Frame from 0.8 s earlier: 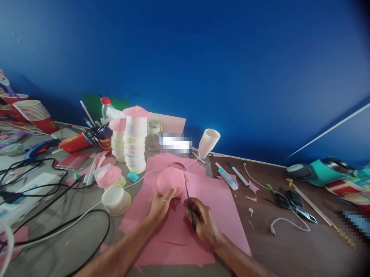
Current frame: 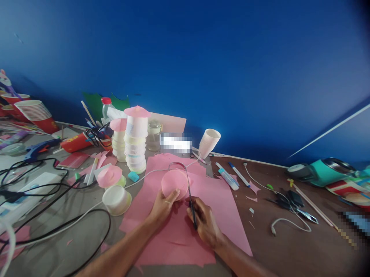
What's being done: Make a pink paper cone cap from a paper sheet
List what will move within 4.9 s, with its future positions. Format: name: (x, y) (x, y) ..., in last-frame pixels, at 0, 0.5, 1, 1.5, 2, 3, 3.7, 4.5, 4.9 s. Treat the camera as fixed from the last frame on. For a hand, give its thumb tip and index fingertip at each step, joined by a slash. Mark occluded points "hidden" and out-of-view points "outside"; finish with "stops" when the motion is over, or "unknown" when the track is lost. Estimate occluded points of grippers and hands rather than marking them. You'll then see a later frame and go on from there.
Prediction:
left hand: (183, 188)/(179, 201) (183, 188)/(180, 201) (180, 186)/(177, 198) (177, 184)/(175, 196) (176, 182)/(173, 192) (180, 186)/(179, 197) (181, 187)/(179, 200) (180, 187)/(179, 198) (179, 185)/(177, 193)

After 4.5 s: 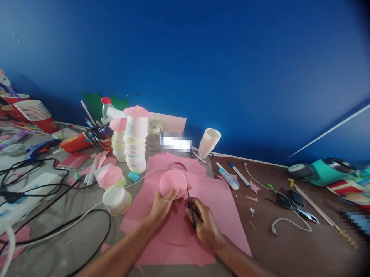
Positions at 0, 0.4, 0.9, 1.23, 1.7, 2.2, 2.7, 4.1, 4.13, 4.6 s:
pink paper circle: (173, 183) (172, 182) (169, 180) (170, 181) (173, 182) (173, 182) (172, 182) (166, 176) (166, 176) (170, 176)
black-handled scissors: (190, 203) (189, 202) (189, 202) (191, 204) (191, 205) (191, 204) (190, 202) (196, 188) stops
left hand: (181, 187)/(179, 198) (179, 185)/(177, 193) (176, 183)/(174, 193) (178, 183)/(176, 196) (181, 185)/(175, 199) (181, 186)/(176, 198) (180, 185)/(176, 195) (173, 181)/(173, 192) (172, 180)/(173, 192) (175, 183)/(173, 186)

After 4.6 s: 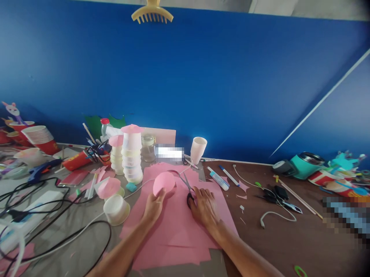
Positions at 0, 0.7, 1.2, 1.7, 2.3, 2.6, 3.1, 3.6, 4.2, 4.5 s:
pink paper circle: (164, 183) (170, 188) (165, 185) (159, 182) (158, 182) (156, 181) (155, 180) (164, 184) (174, 197) (172, 194)
white pen with yellow end: hidden hidden hidden hidden (180, 199) (180, 199) (178, 200) (199, 186) (192, 178) (185, 176)
pink paper sheet: (207, 212) (202, 225) (202, 219) (204, 211) (209, 210) (209, 210) (210, 204) stops
left hand: (169, 188)/(167, 192) (176, 194)/(174, 202) (170, 190)/(172, 192) (165, 188)/(168, 190) (163, 186)/(165, 190) (162, 186)/(164, 190) (160, 184)/(162, 189) (169, 189)/(171, 195) (178, 204)/(178, 215) (166, 190)/(173, 190)
right hand: (192, 197)/(191, 189) (193, 195)/(193, 184) (193, 197)/(190, 189) (172, 241)/(169, 222) (187, 216)/(186, 216) (179, 212)/(178, 211) (179, 215)/(178, 212) (203, 203)/(197, 193) (185, 189)/(190, 177) (181, 182)/(185, 176)

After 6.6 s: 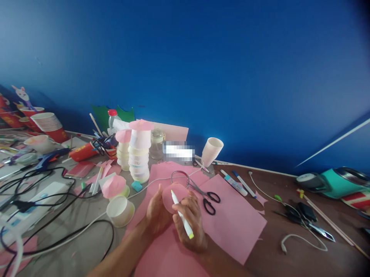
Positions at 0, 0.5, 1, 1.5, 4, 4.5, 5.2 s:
white pen with yellow end: (182, 214) (181, 213) (184, 212) (189, 214) (188, 212) (190, 212) (194, 195)
right hand: (179, 213)/(173, 210) (178, 214)/(171, 206) (180, 214)/(175, 200) (185, 209)/(182, 208) (183, 202)/(181, 207) (183, 204)/(181, 207) (189, 192)/(190, 183)

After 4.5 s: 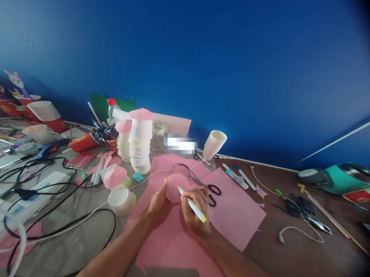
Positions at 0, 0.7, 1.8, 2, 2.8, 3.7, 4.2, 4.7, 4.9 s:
pink paper circle: (177, 188) (177, 187) (176, 185) (172, 178) (170, 175) stops
white pen with yellow end: (192, 204) (196, 187) (197, 186) (193, 187) (184, 189) stops
left hand: (169, 177)/(181, 183) (171, 176)/(181, 181) (170, 183)/(167, 175) (164, 178)/(159, 172) (162, 176)/(157, 171) (163, 177)/(161, 174) stops
right hand: (185, 196)/(182, 199) (191, 185)/(192, 175) (197, 184)/(195, 173) (193, 189)/(190, 176) (187, 196)/(179, 179) (207, 183)/(203, 177) (213, 193)/(207, 188) (212, 196)/(207, 186) (214, 197)/(210, 187)

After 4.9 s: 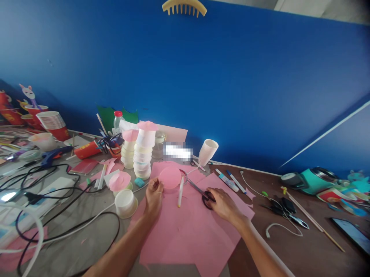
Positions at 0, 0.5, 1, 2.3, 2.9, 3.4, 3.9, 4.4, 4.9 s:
pink paper circle: (169, 178) (169, 176) (169, 176) (188, 193) (183, 192) (172, 181) stops
black-handled scissors: (202, 192) (212, 192) (195, 195) (204, 189) (204, 190) (202, 184) (200, 187) stops
left hand: (165, 181)/(162, 181) (165, 181)/(162, 183) (165, 182)/(162, 184) (186, 196)/(181, 202) (183, 191)/(179, 196) (172, 183)/(168, 191) stops
right hand: (209, 200)/(205, 191) (214, 196)/(210, 193) (193, 209)/(189, 197) (196, 195)/(198, 187) (197, 196)/(198, 187) (202, 193)/(201, 183) (201, 195)/(200, 185) (195, 198)/(187, 191) (183, 191)/(175, 191)

